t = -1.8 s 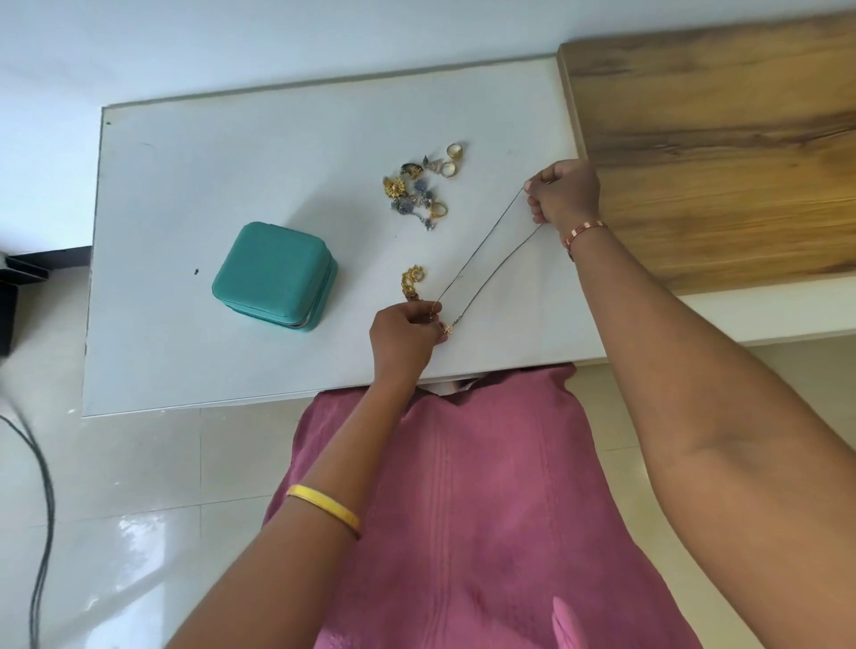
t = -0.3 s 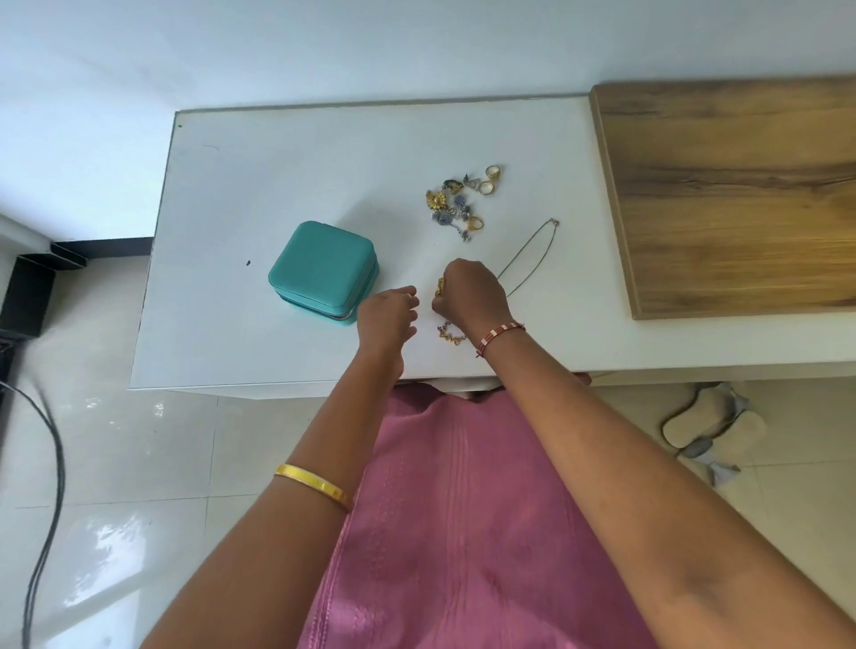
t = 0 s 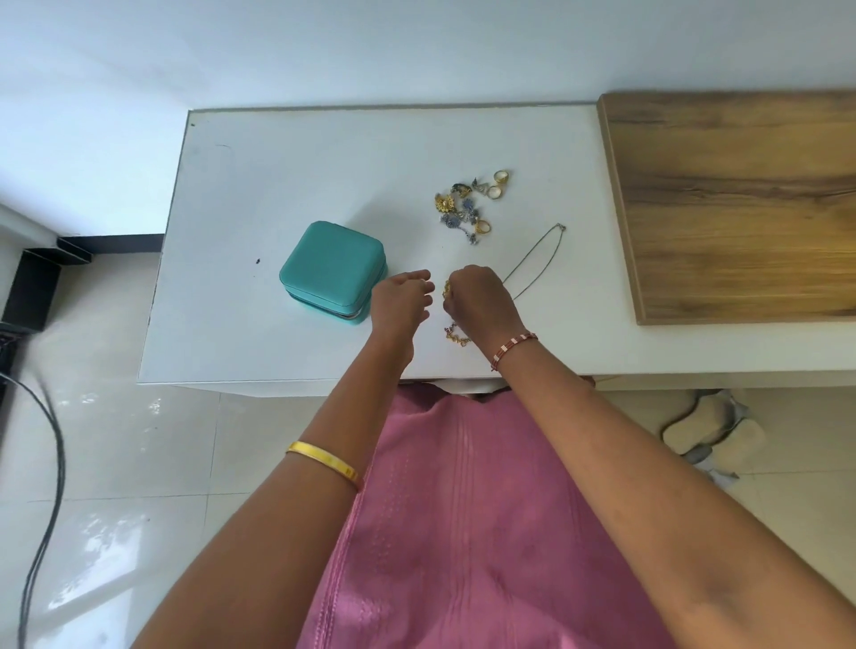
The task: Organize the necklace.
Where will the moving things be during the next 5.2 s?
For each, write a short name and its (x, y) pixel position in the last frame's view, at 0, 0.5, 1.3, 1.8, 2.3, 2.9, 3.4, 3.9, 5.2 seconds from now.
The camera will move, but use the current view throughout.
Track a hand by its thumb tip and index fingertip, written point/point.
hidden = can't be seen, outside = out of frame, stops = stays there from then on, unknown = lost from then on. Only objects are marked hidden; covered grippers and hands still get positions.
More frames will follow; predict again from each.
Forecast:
chain necklace with silver pendant: hidden (456, 296) (478, 219) (470, 203) (482, 227) (487, 242) (489, 246) (478, 265) (489, 277)
left hand: (419, 291)/(432, 278) (424, 282)/(434, 265) (440, 243)/(458, 239) (451, 222)/(462, 227) (421, 230)/(418, 269) (419, 263)/(420, 232) (406, 272)/(423, 265) (408, 281)/(422, 268) (428, 326)/(439, 307)
right hand: (453, 289)/(461, 306) (455, 282)/(452, 280) (527, 172)/(524, 169) (499, 170)/(495, 166) (563, 169)/(560, 169) (562, 209)/(564, 209) (564, 197)/(565, 195) (543, 206)/(543, 203) (564, 212)/(565, 215)

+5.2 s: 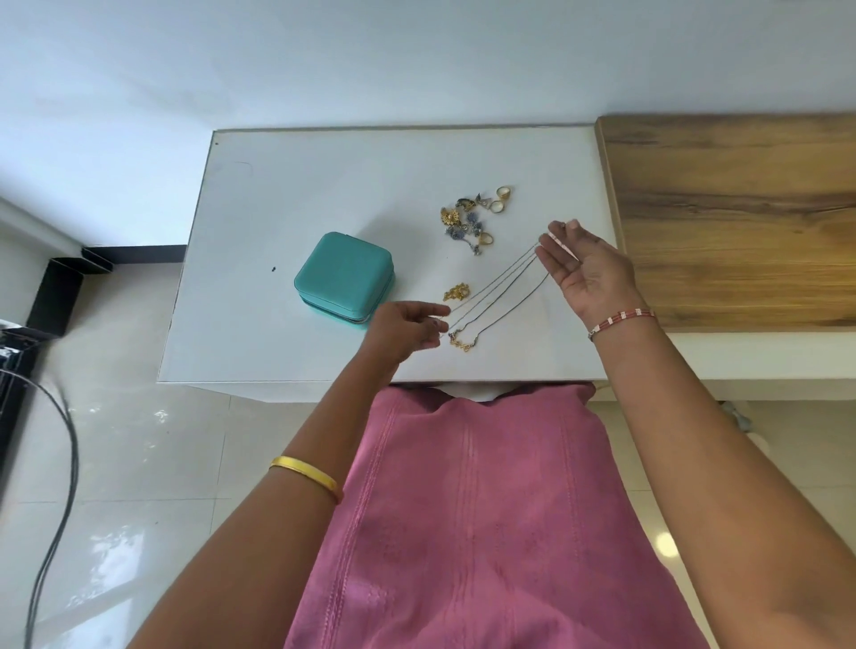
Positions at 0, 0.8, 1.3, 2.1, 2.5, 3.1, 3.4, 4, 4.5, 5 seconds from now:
chain necklace with silver pendant: (491, 285) (490, 307) hidden (483, 256) (458, 282) (487, 255) (499, 261) (490, 259) (487, 307) (487, 307)
left hand: (433, 331)/(444, 313) (478, 207)/(492, 208) (439, 210)/(451, 214) (384, 248)/(391, 246) (365, 256)/(369, 257) (412, 299)/(418, 304) (433, 322)/(434, 333) (433, 326)/(427, 333) (415, 291)/(420, 295) (418, 284)/(424, 283)
right hand: (562, 225)/(562, 227) (478, 202)/(466, 200) (486, 247)/(484, 231) (553, 244)/(553, 256) (547, 292)/(543, 289) (565, 227)/(567, 230) (557, 228)/(552, 232) (542, 235)/(545, 224) (464, 282)/(460, 275) (466, 265)/(463, 267)

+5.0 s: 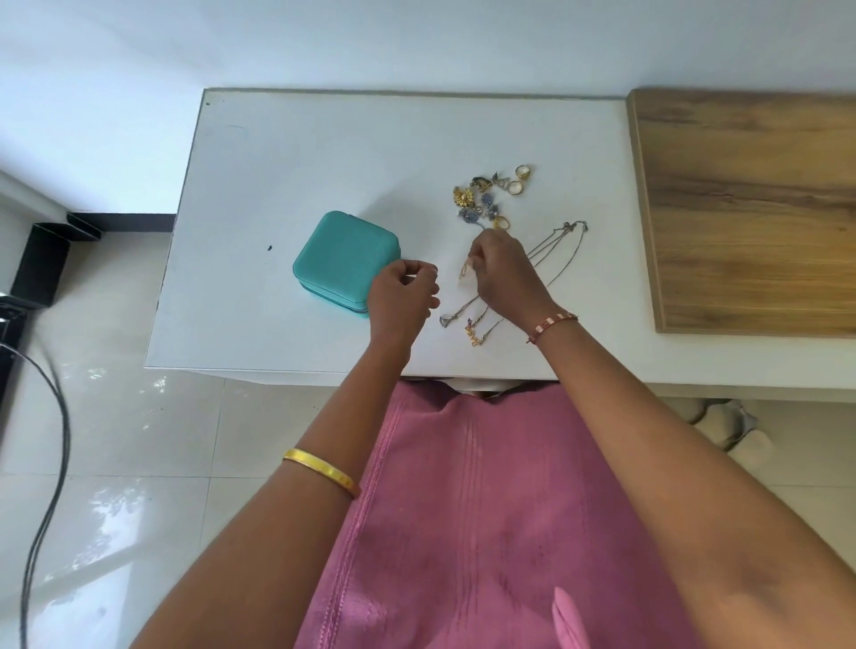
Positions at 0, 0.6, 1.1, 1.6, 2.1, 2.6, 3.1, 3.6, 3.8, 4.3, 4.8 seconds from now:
thin gold necklace with round pendant: (467, 265) (485, 279) (471, 276) (461, 279) (499, 264) (485, 259) (480, 273) (464, 278) (508, 261) (511, 247) (505, 251)
left hand: (427, 272)/(434, 271) (454, 273)/(472, 269) (400, 260)/(429, 255) (373, 232)/(375, 207) (443, 238)/(453, 165) (480, 199)/(523, 138) (468, 217)/(518, 128) (473, 218)/(515, 158) (469, 206)/(501, 228) (428, 270)/(439, 251) (434, 300)/(434, 285)
right hand: (480, 253)/(475, 255) (489, 266)/(478, 256) (585, 244)/(545, 240) (560, 306)/(539, 311) (555, 289)/(522, 280) (505, 291)/(506, 283) (533, 189)/(507, 165) (513, 200)/(511, 204) (567, 152)/(574, 152) (585, 196)/(592, 195) (566, 212)/(573, 212)

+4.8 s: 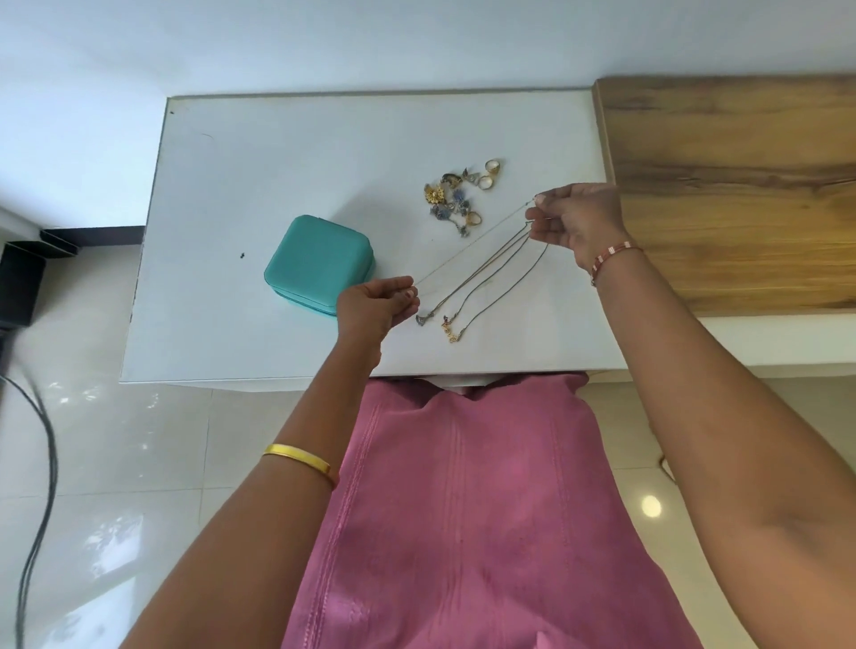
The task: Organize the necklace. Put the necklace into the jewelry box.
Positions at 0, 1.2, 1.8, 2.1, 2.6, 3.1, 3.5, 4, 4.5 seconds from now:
thin gold necklace with round pendant: (472, 246) (460, 263) (459, 251) stops
teal jewelry box: (318, 264) (318, 264) (318, 264) (298, 269) (338, 282) (343, 272) (349, 253) (344, 301) (342, 305)
left hand: (409, 299)/(408, 283) (398, 305)/(398, 303) (324, 292)/(337, 278) (247, 284)/(259, 259) (296, 314)/(301, 289) (334, 315)/(326, 295) (340, 328)/(328, 307) (345, 382)/(330, 367) (321, 280)/(308, 270)
right hand: (535, 204)/(541, 204) (523, 208)/(522, 199) (401, 283)/(402, 274) (324, 316)/(337, 239) (376, 322)/(370, 248) (361, 227)/(380, 218) (376, 163)/(392, 204) (367, 208)/(394, 254) (359, 221)/(402, 260)

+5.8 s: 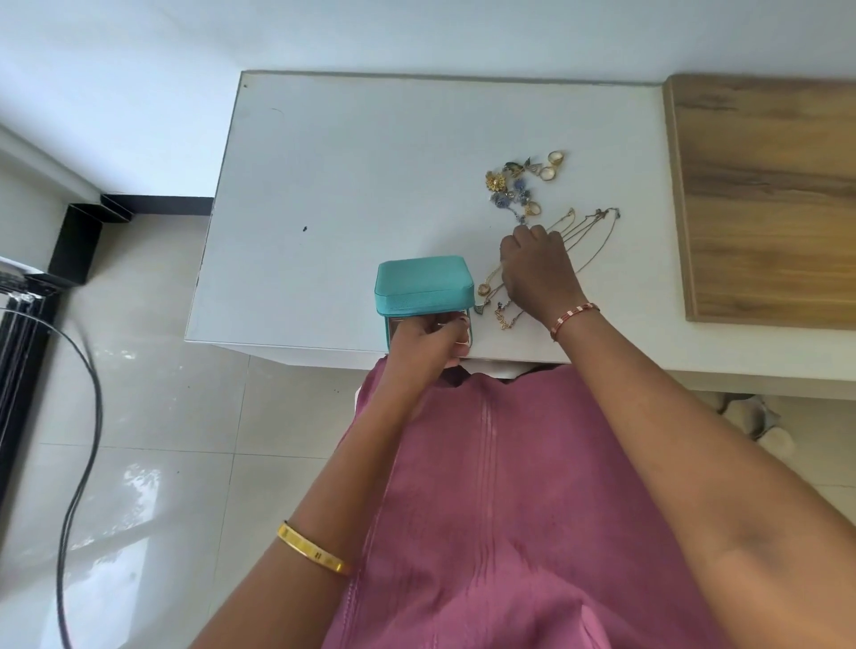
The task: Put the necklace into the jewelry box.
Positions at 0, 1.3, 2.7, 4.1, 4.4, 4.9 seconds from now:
thin gold necklace with round pendant: (498, 273) (464, 262) (486, 252) (489, 241) (515, 227) (505, 236)
teal jewelry box: (424, 297) (423, 288) (423, 288) (441, 301) (437, 292) (438, 291)
left hand: (462, 323)/(467, 321) (442, 238)/(469, 262) (413, 253)/(424, 256) (444, 263)/(441, 303) (439, 246)/(445, 272) (445, 263)/(442, 285)
right hand: (523, 282)/(519, 271) (456, 251)/(459, 259) (552, 172)/(585, 216) (513, 185)/(497, 201) (588, 141)/(586, 169) (563, 158)/(544, 173)

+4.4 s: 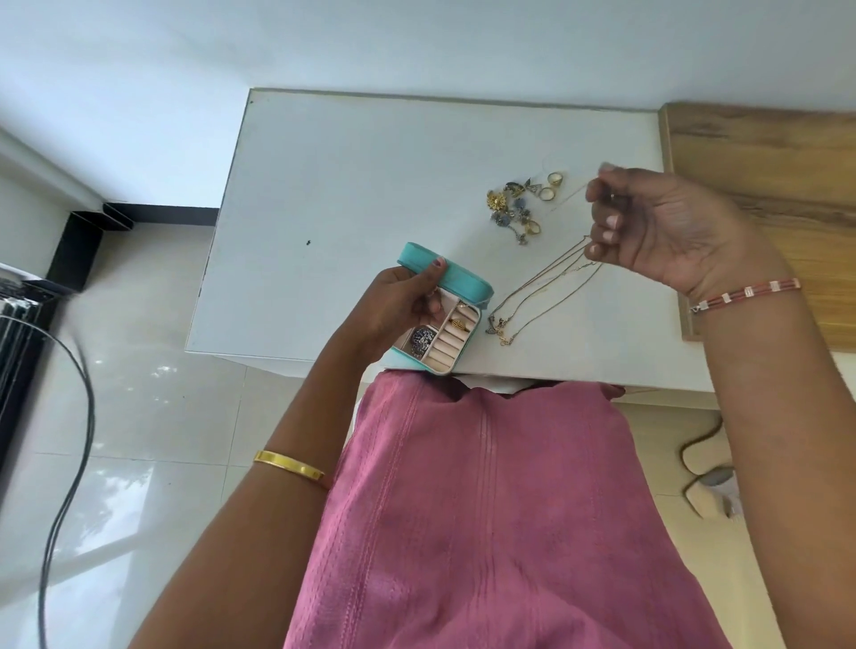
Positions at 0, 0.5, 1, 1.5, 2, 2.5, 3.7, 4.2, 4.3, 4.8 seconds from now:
thin gold necklace with round pendant: (518, 248) (507, 256) (470, 306) (438, 305) (438, 280) (436, 281) (438, 293) (446, 278) (444, 277) (444, 288)
teal jewelry box: (441, 309) (442, 309) (445, 301) (448, 293) stops
left hand: (442, 263)/(447, 289) (448, 280)/(444, 301) (447, 267)/(450, 277) (444, 270)/(462, 270) (440, 262)/(453, 265) (436, 261)/(461, 259) (423, 243)/(446, 252) (422, 264)/(441, 259) (432, 270)/(450, 275) (426, 268)/(431, 278)
right hand: (588, 167)/(587, 194) (565, 183)/(547, 197) (495, 338)/(495, 342) (459, 292)/(442, 300) (452, 276)/(445, 269) (460, 255)/(460, 254) (459, 280)/(459, 283) (466, 260)/(455, 259) (458, 264)/(446, 263) (459, 295)/(458, 290)

